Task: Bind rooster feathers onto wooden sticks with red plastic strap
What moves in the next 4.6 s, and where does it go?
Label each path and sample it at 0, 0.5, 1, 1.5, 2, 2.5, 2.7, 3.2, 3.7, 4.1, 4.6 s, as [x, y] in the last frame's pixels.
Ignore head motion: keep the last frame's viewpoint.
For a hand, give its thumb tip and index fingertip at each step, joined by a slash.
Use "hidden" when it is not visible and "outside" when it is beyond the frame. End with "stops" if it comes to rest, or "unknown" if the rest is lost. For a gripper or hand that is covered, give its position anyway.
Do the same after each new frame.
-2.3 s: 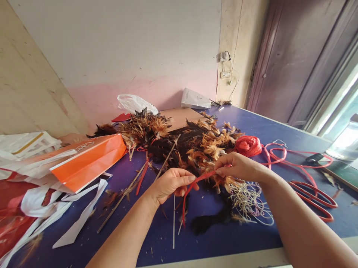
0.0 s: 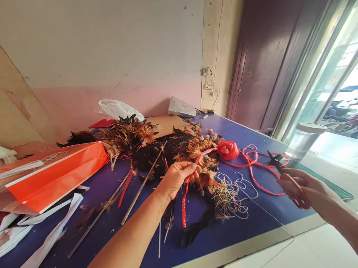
red-handled scissors: [289, 181] [242, 202] [232, 199] [228, 200] [228, 199] [229, 197] [226, 197] [224, 194] [222, 192] [221, 188] [264, 170]
short red plastic strap piece: [185, 199] [188, 198] [182, 199] [182, 199] [185, 203] [189, 209] [191, 212] [192, 211] [194, 200] [194, 197] [187, 202]
left hand: [198, 165]/[201, 169] [198, 165]/[202, 170] [201, 169]/[203, 178] [197, 166]/[199, 177] [201, 168]/[203, 182] [207, 172]/[208, 186] [207, 172]/[208, 187] [206, 172]/[206, 185] [201, 166]/[199, 182] [202, 166]/[203, 180] [197, 164]/[198, 175]
right hand: [280, 175]/[279, 174] [236, 205]/[226, 192] [225, 195]/[226, 214] [224, 191]/[227, 207] [223, 191]/[225, 211] [222, 188]/[225, 204] [218, 190]/[223, 201] [216, 183]/[220, 198] [214, 182]/[213, 191] [214, 180]/[215, 192] [253, 168]/[251, 164]

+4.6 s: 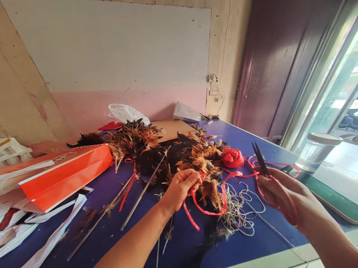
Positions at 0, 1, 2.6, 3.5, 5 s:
red-handled scissors: [271, 182] [231, 192] [243, 171] stops
short red plastic strap piece: [188, 212] [196, 197] [174, 196] [177, 184] [180, 186]
left hand: [199, 172]/[201, 183] [195, 168]/[199, 171] [172, 171]/[176, 172] [178, 177]/[179, 175] [174, 174]/[175, 173]
right hand: [259, 179]/[257, 174] [221, 186]/[217, 183] unknown

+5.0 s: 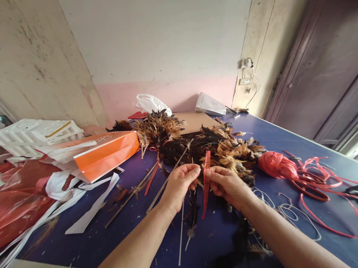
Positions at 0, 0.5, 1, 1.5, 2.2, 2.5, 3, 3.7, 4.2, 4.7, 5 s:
short red plastic strap piece: [206, 185] [211, 183] [211, 187] [213, 204] [196, 211] [193, 209] [192, 209] [186, 206] [186, 214] [176, 225] [165, 214]
wooden stick: [168, 179] [168, 179] [168, 179] [168, 179] [168, 179] [168, 179] [168, 179] [168, 179] [168, 179] [168, 179] [174, 169]
left hand: [202, 170]/[201, 170] [205, 176]/[204, 178] [216, 201]/[216, 200] [210, 188]/[209, 183] [203, 173]/[202, 177] [205, 176]/[203, 179] [205, 176]/[203, 181] [204, 174]/[203, 177] [200, 173]/[199, 175] [187, 180]/[186, 184] [173, 174]/[174, 173]
right hand: [206, 171]/[209, 178] [211, 167]/[210, 172] [214, 162]/[215, 169] [209, 167]/[211, 174] [203, 176]/[204, 183] [202, 178]/[203, 184] [203, 181]/[203, 186] [204, 178]/[205, 182] [203, 181]/[204, 185] stops

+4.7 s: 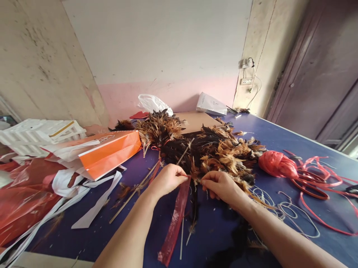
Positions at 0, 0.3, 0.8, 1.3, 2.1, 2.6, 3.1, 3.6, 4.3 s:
short red plastic strap piece: [177, 220] [167, 210] [163, 218] stops
wooden stick: [180, 159] [175, 167] [171, 165] [162, 153] [171, 153] [190, 158] [197, 171] [199, 167] [197, 169]
small tuft of dark feathers: hidden hidden hidden hidden [202, 152] [202, 153] [200, 153] [201, 159] [221, 151]
left hand: [187, 178]/[187, 182] [174, 172]/[175, 171] [169, 170]/[169, 172] [167, 156]/[168, 159] [172, 156]/[174, 157] [190, 164]/[188, 163] [198, 173]/[199, 172] [201, 175]/[202, 169] [194, 171]/[194, 175]
right hand: [203, 182]/[203, 186] [204, 181]/[202, 184] [206, 182]/[202, 182] [200, 185]/[198, 188] [203, 165]/[205, 171] [203, 167]/[205, 171] [196, 171]/[198, 179] [199, 170]/[201, 176] [212, 160]/[213, 162]

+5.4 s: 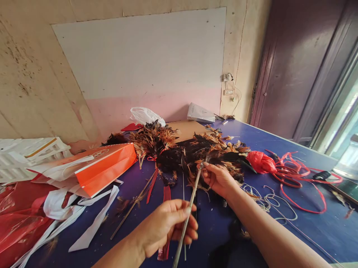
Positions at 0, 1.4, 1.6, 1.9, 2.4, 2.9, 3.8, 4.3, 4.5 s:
wooden stick: [189, 212] [178, 223] [166, 209] [164, 207] [164, 209] [163, 208] [158, 208] stops
small tuft of dark feathers: [202, 158] [187, 165] [168, 148] [163, 149] [165, 151] [162, 151] [155, 147] [152, 148] [152, 151]
left hand: [192, 207]/[195, 211] [193, 178]/[194, 186] [174, 166]/[176, 167] [170, 166]/[173, 166] [172, 167]/[175, 167] [170, 166]/[173, 165] [163, 164]/[167, 163] [159, 163]/[162, 163] [159, 164]/[162, 164]
right hand: [204, 164]/[202, 164] [194, 175]/[197, 178] [202, 167]/[203, 164] [195, 179]/[193, 181] [201, 179]/[203, 181] [194, 175]/[194, 176] [196, 178]/[199, 182] [176, 163]/[176, 163] [180, 165]/[180, 162]

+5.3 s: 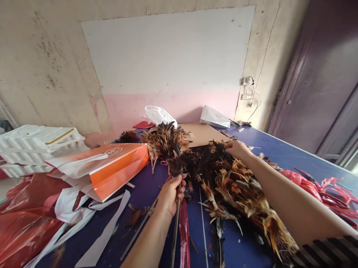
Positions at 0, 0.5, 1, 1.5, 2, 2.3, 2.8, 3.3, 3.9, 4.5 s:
wooden stick: [176, 223] [177, 222] [186, 227] [193, 230] [195, 227] [196, 226] [197, 226] [196, 232] [199, 235] [199, 233]
small tuft of dark feathers: [175, 159] [176, 159] [185, 159] [194, 163] [195, 158] [196, 159] hidden hidden hidden hidden
bunch of black rooster feathers: [217, 153] [221, 149] [214, 138] [208, 159] [207, 157] [207, 155] [207, 156] [211, 156] stops
left hand: [182, 176]/[186, 175] [182, 177]/[187, 176] [192, 178]/[197, 179] [201, 184]/[205, 185] [200, 183]/[205, 183] [204, 185]/[207, 185] [203, 185]/[205, 188] [208, 187]/[211, 193] stops
right hand: [227, 150]/[224, 148] [230, 145]/[230, 145] [218, 137]/[220, 139] [215, 157]/[219, 152] [208, 172]/[215, 184] [210, 172]/[216, 181] [208, 176]/[210, 181] [204, 177]/[209, 187] [205, 179]/[208, 186] [206, 181]/[207, 188]

